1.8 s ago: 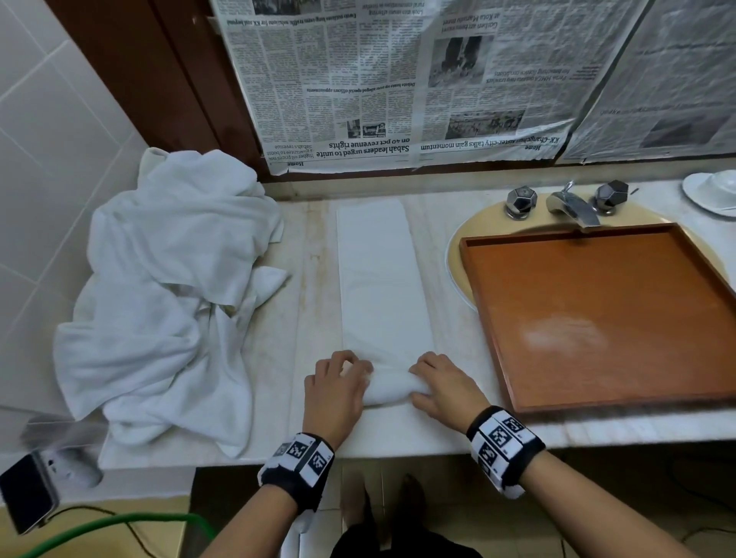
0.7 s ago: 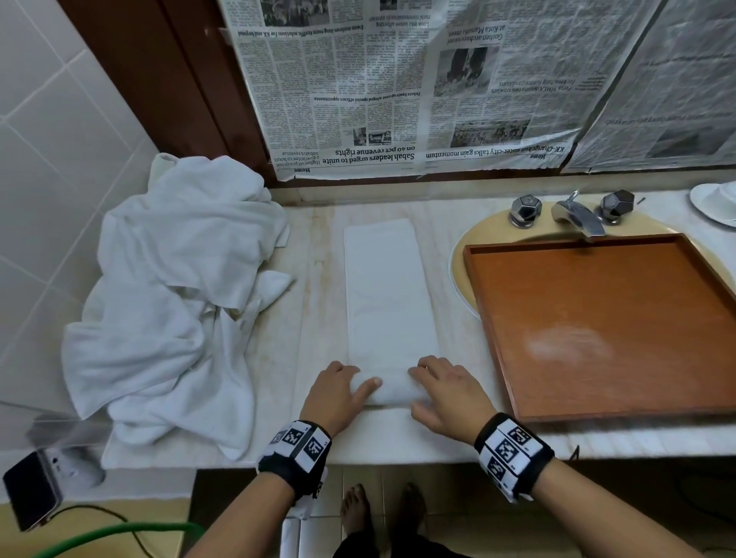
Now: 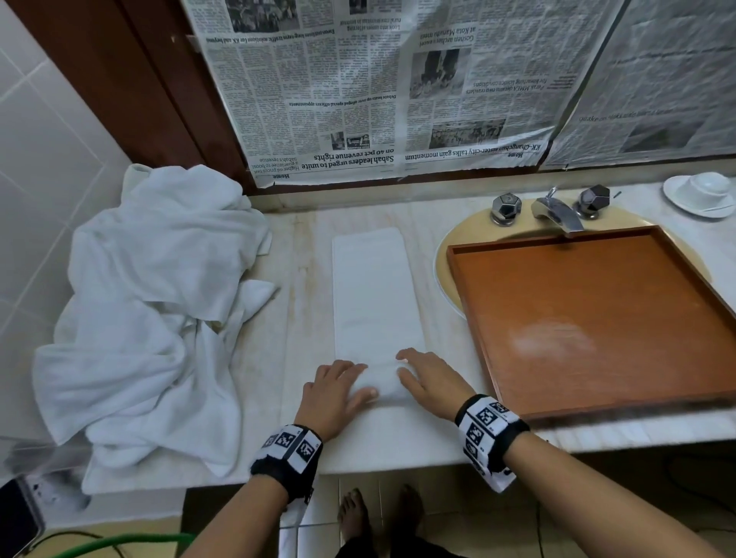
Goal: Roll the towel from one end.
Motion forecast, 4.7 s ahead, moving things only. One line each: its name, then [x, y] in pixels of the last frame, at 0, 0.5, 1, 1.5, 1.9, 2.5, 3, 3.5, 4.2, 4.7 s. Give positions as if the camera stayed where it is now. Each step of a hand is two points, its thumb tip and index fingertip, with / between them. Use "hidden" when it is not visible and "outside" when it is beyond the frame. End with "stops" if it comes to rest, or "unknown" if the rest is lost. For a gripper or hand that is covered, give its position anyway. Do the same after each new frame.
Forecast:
white towel: [377, 324] [375, 323] [373, 326] [374, 342] [378, 342] [379, 349] [377, 350] [377, 361] [377, 356] [378, 365]
left hand: [376, 389]/[365, 366] [375, 385]/[366, 358] [375, 375]/[360, 358] [375, 393]/[366, 375] [376, 397]/[369, 367] [377, 388]/[368, 368] [376, 380]/[371, 358] [376, 373]/[369, 372] [378, 374]/[370, 361] [382, 381]/[373, 375]
right hand: [402, 369]/[399, 359] [394, 365]/[389, 351] [394, 390]/[392, 357] [395, 408]/[396, 374] [393, 395]/[399, 378] [390, 387]/[389, 370] [389, 390]/[390, 366] [386, 404]/[390, 367] [388, 386]/[392, 355] [393, 398]/[395, 359]

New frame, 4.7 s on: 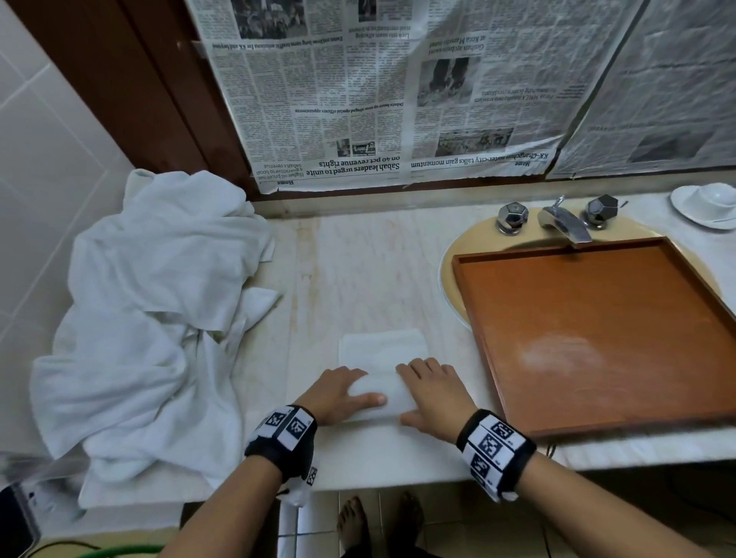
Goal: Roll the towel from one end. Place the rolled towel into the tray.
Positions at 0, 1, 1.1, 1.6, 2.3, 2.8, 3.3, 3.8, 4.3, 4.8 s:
white towel: [383, 377] [382, 384] [381, 378] [384, 373] [375, 376] [374, 390] [386, 408] [465, 377] [556, 357] [526, 357]
left hand: [388, 396]/[377, 387] [383, 405]/[377, 370] [384, 398]/[372, 384] [379, 361]/[363, 365] [377, 386]/[366, 351] [356, 410]/[365, 367] [372, 415]/[370, 374] [442, 362]/[445, 322] [529, 346]/[545, 321] [507, 347]/[498, 317]
right hand: [398, 412]/[400, 372] [389, 404]/[398, 358] [385, 395]/[396, 352] [389, 374]/[396, 357] [397, 402]/[392, 347] [386, 422]/[397, 381] [398, 441]/[403, 398] [478, 406]/[478, 375] [558, 382]/[565, 355] [525, 375]/[533, 377]

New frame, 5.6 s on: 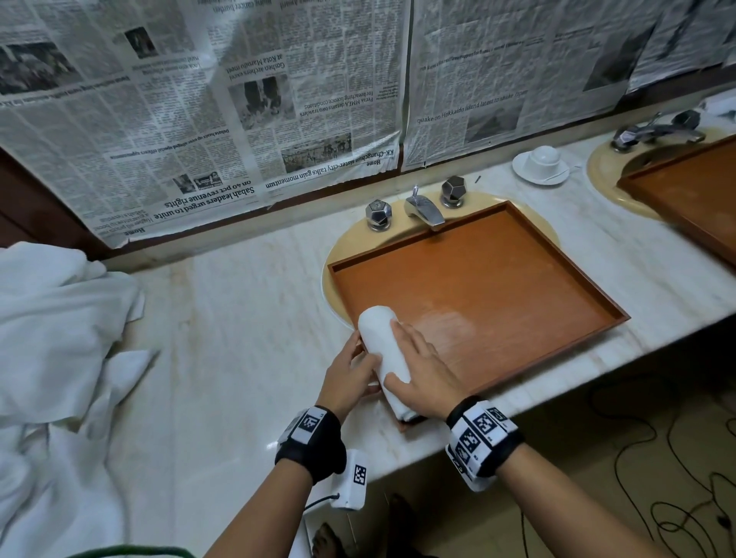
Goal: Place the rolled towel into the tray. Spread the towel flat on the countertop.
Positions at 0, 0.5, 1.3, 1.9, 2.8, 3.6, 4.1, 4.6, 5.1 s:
white towel with label: [55, 343] [55, 343] [55, 343] [55, 343] [55, 343] [55, 343] [86, 325] [159, 327] [251, 373]
left hand: [378, 358]/[376, 328] [380, 353]/[370, 320] [379, 340]/[368, 324] [382, 344]/[385, 334] [377, 343]/[372, 329] [51, 456]/[31, 434] outside outside [35, 388]/[60, 386]
right hand: [388, 373]/[394, 319] [379, 374]/[404, 319] [396, 383]/[404, 331] [394, 386]/[403, 337] [387, 384]/[406, 332] [137, 452]/[156, 392] [48, 393]/[57, 398] [103, 307]/[106, 312] [42, 406]/[97, 355]

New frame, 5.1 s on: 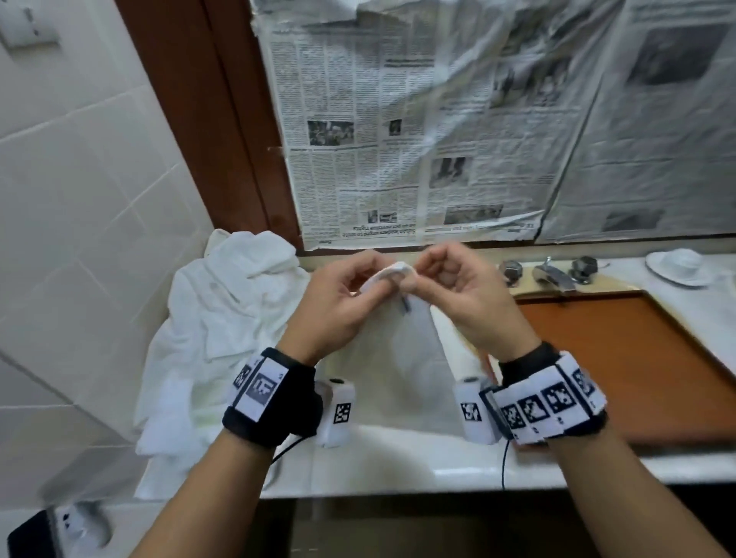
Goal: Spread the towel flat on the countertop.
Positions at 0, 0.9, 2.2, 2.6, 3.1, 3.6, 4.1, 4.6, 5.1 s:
white towel with label: [393, 362] [381, 479] [389, 392] [391, 398] [390, 402] [392, 399] [388, 391] [391, 396] [389, 387]
left hand: [399, 277]/[402, 282] [319, 433]/[310, 452] [255, 283]/[256, 291] [290, 275]/[290, 283] [322, 282]/[323, 291] [326, 278]/[325, 275] [361, 374]/[360, 356] [335, 398]/[333, 382] [287, 445]/[300, 423]
right hand: [405, 284]/[414, 274] [438, 432]/[438, 444] [506, 272]/[511, 274] [475, 262]/[474, 262] [440, 278]/[438, 279] [423, 275]/[431, 265] [388, 366]/[395, 349] [411, 380]/[420, 360] [417, 411]/[426, 387]

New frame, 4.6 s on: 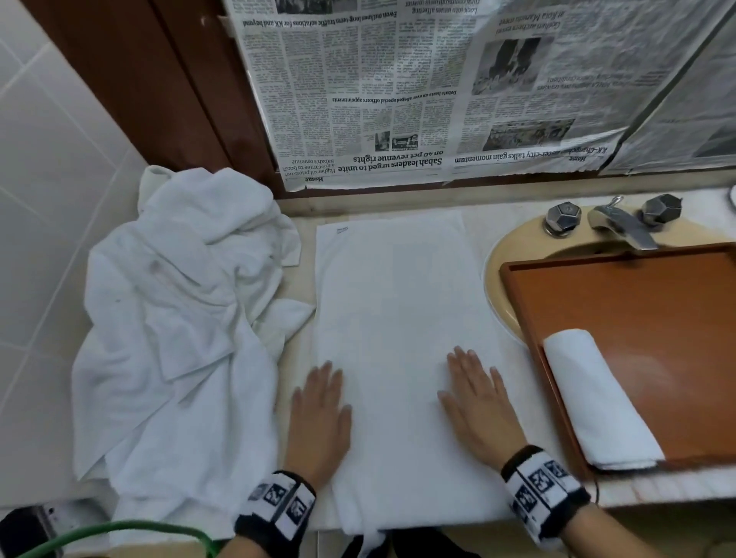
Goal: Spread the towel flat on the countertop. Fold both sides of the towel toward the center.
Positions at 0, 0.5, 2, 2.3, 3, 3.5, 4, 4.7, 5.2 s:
white towel with label: [403, 362] [399, 350] [396, 347] [396, 347] [396, 347] [396, 347] [396, 347] [384, 339] [391, 341]
left hand: [346, 409]/[340, 380] [291, 473]/[304, 433] [366, 453]/[348, 412] [397, 415]/[387, 379] [349, 306]/[333, 284] [360, 264]/[343, 244] [350, 247]/[339, 228] [472, 239]/[461, 234] [457, 233]/[464, 232]
right hand: [447, 392]/[454, 354] [452, 423]/[459, 384] [466, 452]/[470, 404] [435, 418]/[439, 379] [428, 304]/[436, 281] [405, 262]/[405, 243] [453, 251]/[467, 230] [482, 276]/[477, 271] [477, 273]/[477, 267]

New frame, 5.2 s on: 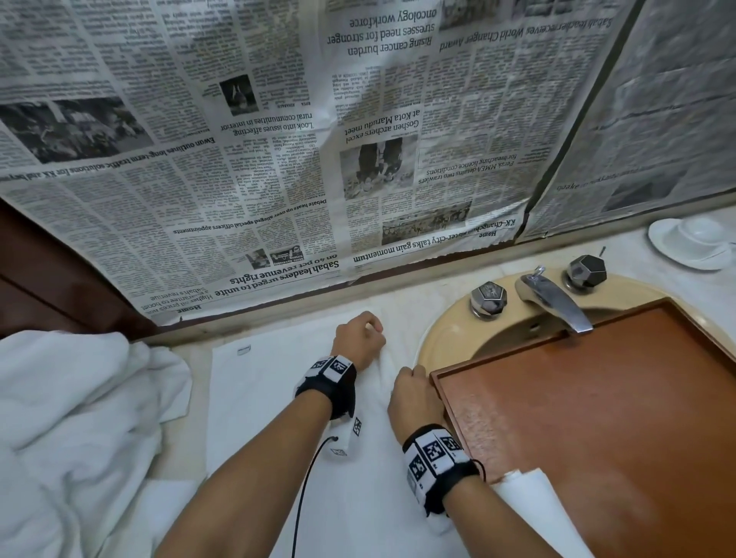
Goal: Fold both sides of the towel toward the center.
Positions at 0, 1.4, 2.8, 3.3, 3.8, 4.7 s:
white towel with label: [333, 460] [296, 426] [306, 486] [343, 476] [350, 472] [344, 487]
left hand: [374, 338]/[382, 336] [228, 376]/[225, 369] [202, 398]/[200, 370] [263, 376]/[263, 349] [264, 359]/[261, 335] [274, 433]/[266, 424]
right hand: [403, 389]/[403, 378] [238, 546]/[235, 508] [278, 394]/[278, 366] [334, 366]/[337, 338] [333, 430]/[345, 419] [327, 529]/[341, 491]

